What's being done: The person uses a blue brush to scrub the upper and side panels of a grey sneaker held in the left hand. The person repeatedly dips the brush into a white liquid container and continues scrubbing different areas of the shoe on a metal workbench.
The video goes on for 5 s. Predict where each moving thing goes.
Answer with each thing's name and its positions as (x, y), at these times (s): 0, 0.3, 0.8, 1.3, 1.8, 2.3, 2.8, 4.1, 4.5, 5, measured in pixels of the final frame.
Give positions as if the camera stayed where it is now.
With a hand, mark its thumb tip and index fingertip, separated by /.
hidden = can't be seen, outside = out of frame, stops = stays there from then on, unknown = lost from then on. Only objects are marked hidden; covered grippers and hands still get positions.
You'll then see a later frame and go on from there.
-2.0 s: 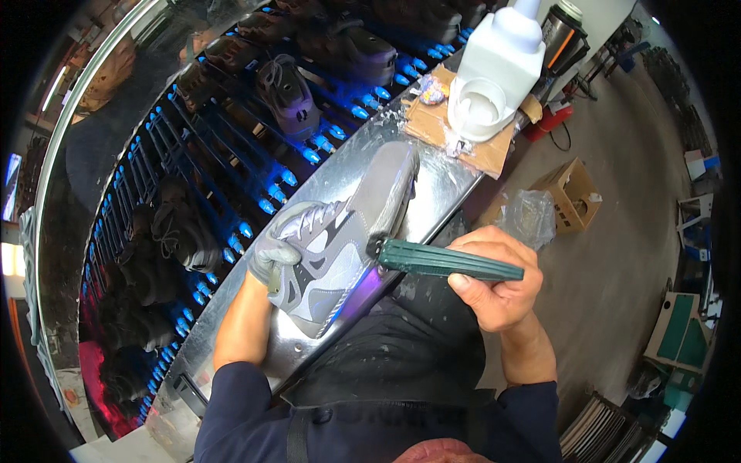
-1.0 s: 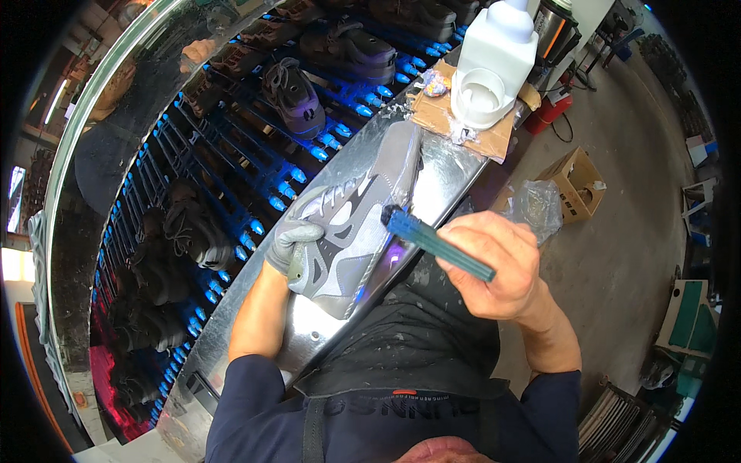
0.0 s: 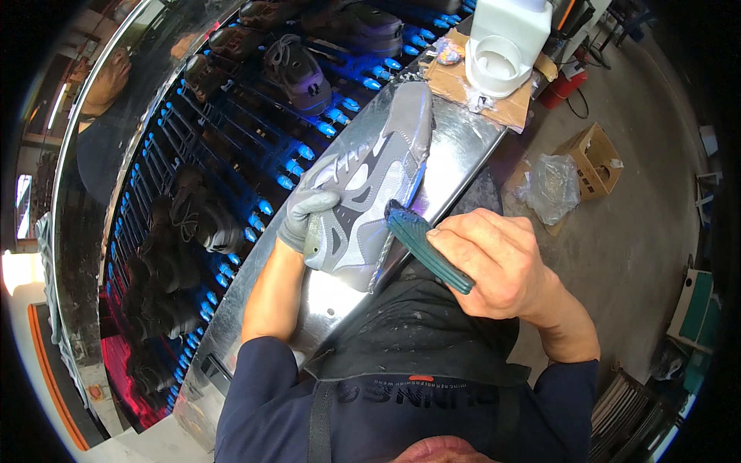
blue-green brush: (428, 247) (428, 244) (442, 178) (477, 199) (469, 227) (482, 188) (492, 205) (510, 194) (505, 178) (509, 170)
grey sneaker: (368, 191) (369, 193) (363, 176) (369, 173) (369, 173) (369, 168) (375, 164) (388, 114) (396, 98) (383, 96)
left hand: (331, 199)/(358, 153) (338, 198)/(366, 154) (326, 159)/(360, 128) (335, 155)/(362, 118) (339, 151)/(364, 120) (338, 145)/(363, 109) (342, 141)/(362, 111) (326, 78)/(370, 71) (337, 61)/(372, 58) (316, 80)/(359, 69)
right hand: (450, 263)/(437, 233) (460, 257)/(437, 230) (453, 197)/(450, 170) (483, 214)/(486, 196) (483, 233)/(477, 212) (489, 205)/(490, 184) (501, 208)/(496, 189) (517, 207)/(520, 173) (522, 186)/(524, 167) (524, 183)/(523, 160)

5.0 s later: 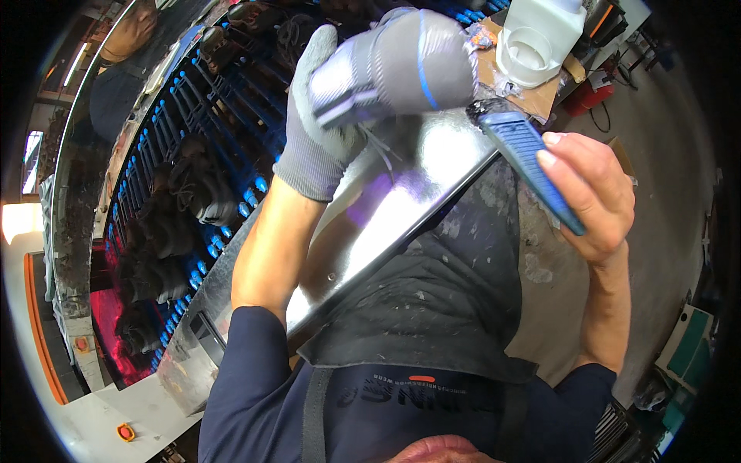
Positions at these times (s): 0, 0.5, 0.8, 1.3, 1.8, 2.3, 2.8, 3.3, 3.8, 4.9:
blue-green brush: (527, 162) (480, 74) (408, 230) (482, 107) (484, 120) (486, 111) (493, 112) (491, 104) (492, 96) (482, 99)
grey sneaker: (394, 67) (372, 152) (330, 157) (245, 120) hidden hidden hidden (234, 130) stops
left hand: (319, 43)/(369, 36) (309, 124)/(354, 109) (265, 148)/(308, 119) (221, 92)/(234, 87) (241, 102)/(234, 97) (248, 105)/(230, 90) (277, 138)/(257, 115) (384, 212)/(381, 175) (383, 210)/(384, 181) (382, 219)/(384, 188)
right hand: (543, 181)/(545, 152) (480, 87)/(482, 81) (421, 245)/(421, 217) (495, 108)/(487, 112) (497, 121)/(488, 124) (498, 110)/(491, 117) (505, 113)/(498, 118) (504, 101)/(498, 105) (502, 94)/(497, 98) (489, 96)/(483, 104)

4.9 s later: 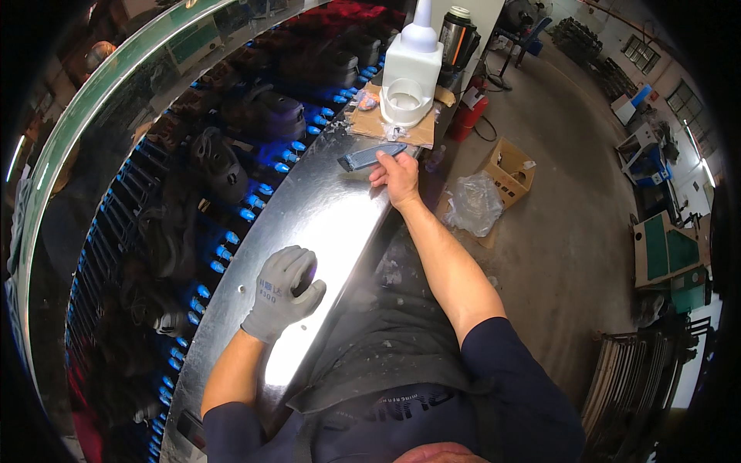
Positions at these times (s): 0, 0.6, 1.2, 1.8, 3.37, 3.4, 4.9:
blue-green brush: (372, 156) (368, 155) (367, 163) (372, 164) (383, 158) (384, 157) (404, 141)
grey sneaker: (219, 164) (219, 164) (219, 164) (219, 164) (219, 164) (219, 164) (286, 176)
left hand: (319, 288)/(312, 260) (318, 280)/(308, 270) (310, 278)/(308, 254) (313, 277)/(314, 253) (324, 270)/(313, 255) (324, 272)/(314, 256) (292, 204)/(276, 168)
right hand: (377, 151)/(374, 160) (374, 149)/(371, 159) (375, 157)/(367, 167) (379, 162)/(373, 169) (389, 154)/(384, 161) (391, 152)/(385, 159) (417, 139)/(408, 142)

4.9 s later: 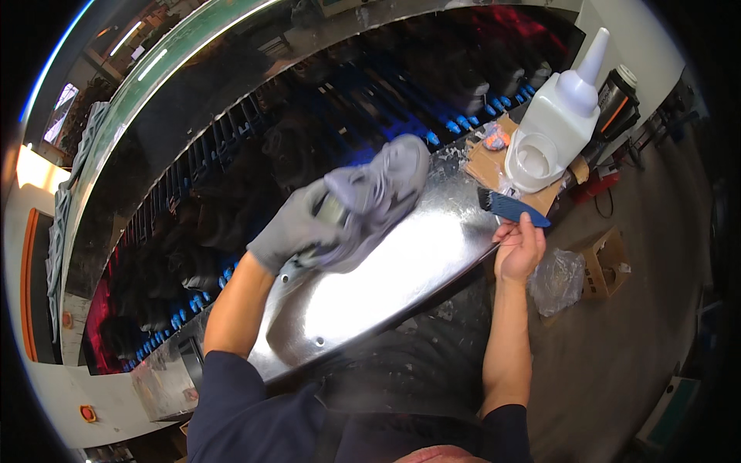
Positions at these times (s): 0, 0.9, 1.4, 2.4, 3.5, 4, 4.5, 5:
blue-green brush: (513, 208) (529, 214) (556, 196) (563, 165) (453, 276) (466, 261) (477, 241) (476, 228)
grey sneaker: (361, 199) (330, 241) (374, 214) (386, 255) (382, 243) (381, 246) (383, 249) (367, 257)
left hand: (351, 238)/(356, 183) (385, 285)/(375, 207) (409, 265)/(383, 151) (362, 278)/(359, 253) (345, 273)/(349, 250) (345, 270)/(351, 243) (341, 279)/(347, 259) (325, 284)/(324, 268)
right hand: (528, 214)/(517, 211) (544, 222)/(536, 218) (561, 199)/(559, 197) (569, 159)/(569, 166) (453, 286)/(462, 271) (467, 272)/(476, 258) (476, 251)/(484, 239) (483, 241)/(477, 233)

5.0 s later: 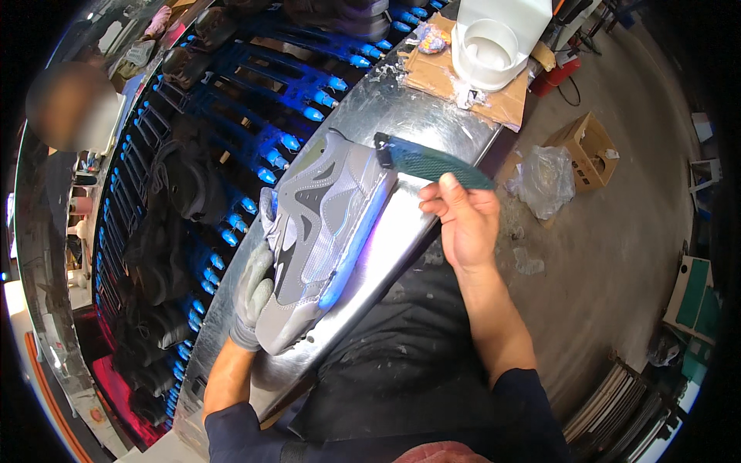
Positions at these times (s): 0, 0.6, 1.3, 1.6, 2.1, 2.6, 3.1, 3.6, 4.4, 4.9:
blue-green brush: (433, 163) (454, 179) (440, 197) (429, 223) (413, 234) (434, 229) (436, 233) (441, 243) (483, 223) (501, 214)
grey sneaker: (324, 231) (320, 244) (322, 240) (328, 237) (323, 233) (352, 195) (351, 196) (354, 195) (370, 196) (378, 193)
left hand: (288, 282)/(279, 268) (273, 306)/(269, 262) (281, 303)/(278, 258) (282, 298)/(282, 257) (280, 273)/(281, 240) (313, 243)/(308, 215) (311, 242)/(304, 205) (323, 250)/(313, 223) (375, 259)/(365, 179) (376, 258)/(383, 178)
right hand: (448, 177)/(436, 169) (463, 186)/(457, 180) (448, 208)/(447, 190) (435, 235)/(437, 214) (427, 239)/(421, 233) (449, 241)/(439, 231) (444, 245)/(444, 229) (445, 250)/(445, 233) (494, 240)/(490, 224) (516, 230)/(509, 217)

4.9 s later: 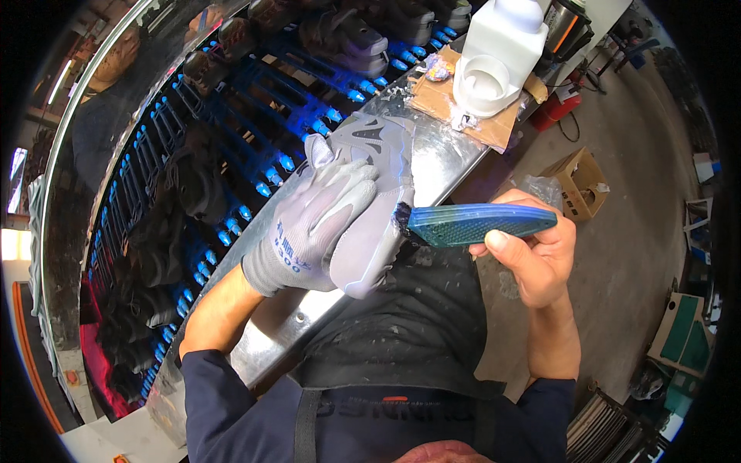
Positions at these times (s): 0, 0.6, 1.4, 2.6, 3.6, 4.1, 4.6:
blue-green brush: (475, 223) (470, 307) (530, 263) (527, 132) (500, 88) (512, 113) (464, 150)
grey sneaker: (368, 199) (379, 189) (445, 162) (332, 157) (342, 196) (345, 200) (345, 206)
left hand: (361, 259)/(374, 185) (379, 246)/(393, 154) (411, 203)/(454, 119) (269, 171)/(311, 140) (311, 204)/(330, 170) (305, 213)/(328, 173) (303, 222)/(329, 183)
right hand: (487, 238)/(482, 227) (477, 315)/(486, 297) (538, 278)/(550, 256) (538, 138)/(531, 136) (500, 88)/(508, 93) (525, 116)/(514, 119) (483, 154)/(467, 149)

